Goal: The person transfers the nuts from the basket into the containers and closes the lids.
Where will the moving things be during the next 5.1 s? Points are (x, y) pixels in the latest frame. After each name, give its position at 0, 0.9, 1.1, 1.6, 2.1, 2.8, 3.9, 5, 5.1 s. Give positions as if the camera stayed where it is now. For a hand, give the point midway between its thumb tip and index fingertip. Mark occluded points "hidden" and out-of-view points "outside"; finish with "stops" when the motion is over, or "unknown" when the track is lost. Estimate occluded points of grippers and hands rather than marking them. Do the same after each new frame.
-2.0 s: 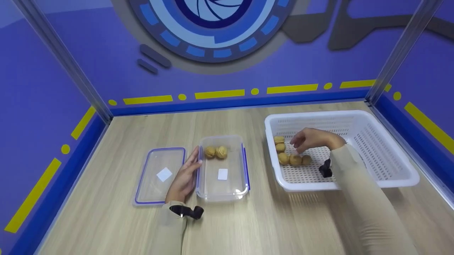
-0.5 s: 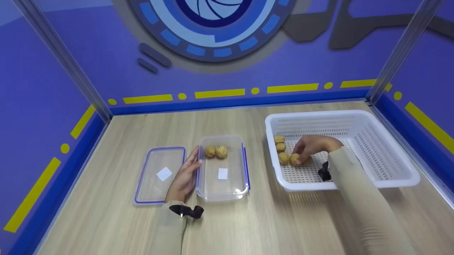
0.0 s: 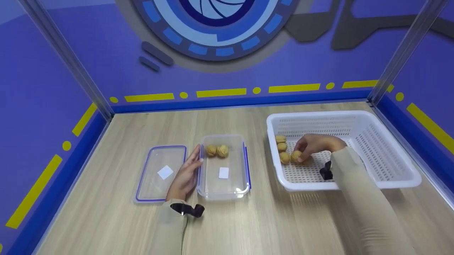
walnut: (297, 157) (297, 149) (297, 148) (293, 142) (287, 135) (273, 129) (241, 134) (219, 144) (218, 145)
right hand: (298, 161) (300, 154) (299, 153) (296, 146) (289, 140) (276, 132) (244, 139) (222, 148) (222, 149)

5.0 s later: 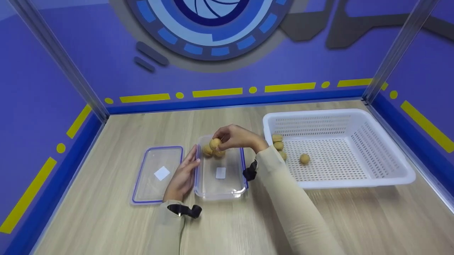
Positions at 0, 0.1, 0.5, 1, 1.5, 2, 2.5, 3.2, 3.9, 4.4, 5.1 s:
walnut: (216, 144) (214, 145) (212, 148) (210, 154) (209, 157) stops
right hand: (219, 148) (218, 148) (216, 151) (214, 158) (212, 160) (213, 162) (212, 163) (214, 161) (213, 157) (216, 151) (227, 144)

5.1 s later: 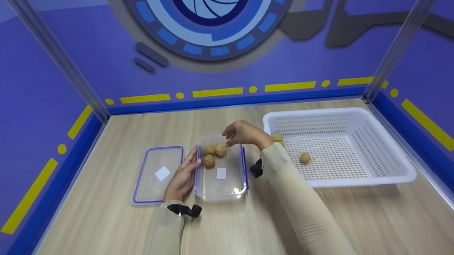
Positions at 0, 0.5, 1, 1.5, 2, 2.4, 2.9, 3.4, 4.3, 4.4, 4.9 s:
right hand: (227, 144) (242, 138) (257, 134) (274, 134) (285, 143) (287, 150) (284, 156) (284, 159) (283, 160) (284, 160) (285, 156)

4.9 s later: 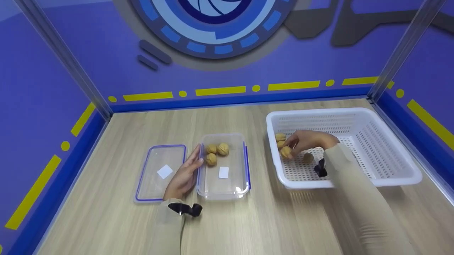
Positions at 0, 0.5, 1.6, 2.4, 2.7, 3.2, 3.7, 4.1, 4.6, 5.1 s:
walnut: (286, 152) (288, 146) (285, 138) (274, 130) (265, 130) (252, 131) (237, 135) (228, 138) (223, 145) (222, 150)
right hand: (288, 156) (290, 151) (287, 143) (275, 136) (268, 134) (255, 135) (240, 139) (231, 143) (228, 148) (226, 154)

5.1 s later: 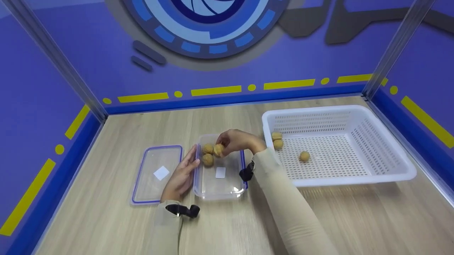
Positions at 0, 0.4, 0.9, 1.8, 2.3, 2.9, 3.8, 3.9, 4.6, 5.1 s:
walnut: (219, 149) (216, 154) (216, 157) (218, 160) (217, 161) (219, 162) stops
right hand: (223, 154) (220, 158) (220, 161) (223, 162) (224, 164) (223, 163) (223, 159) (223, 157) (225, 147) (234, 140)

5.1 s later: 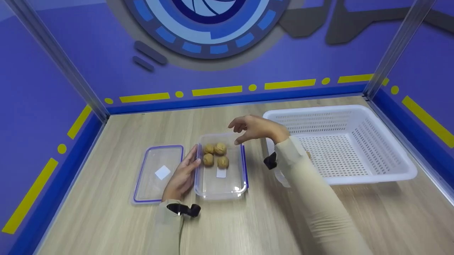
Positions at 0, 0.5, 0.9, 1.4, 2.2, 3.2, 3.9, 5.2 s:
right hand: (235, 139) (250, 133) (261, 131) (272, 132) (280, 133) (281, 141) stops

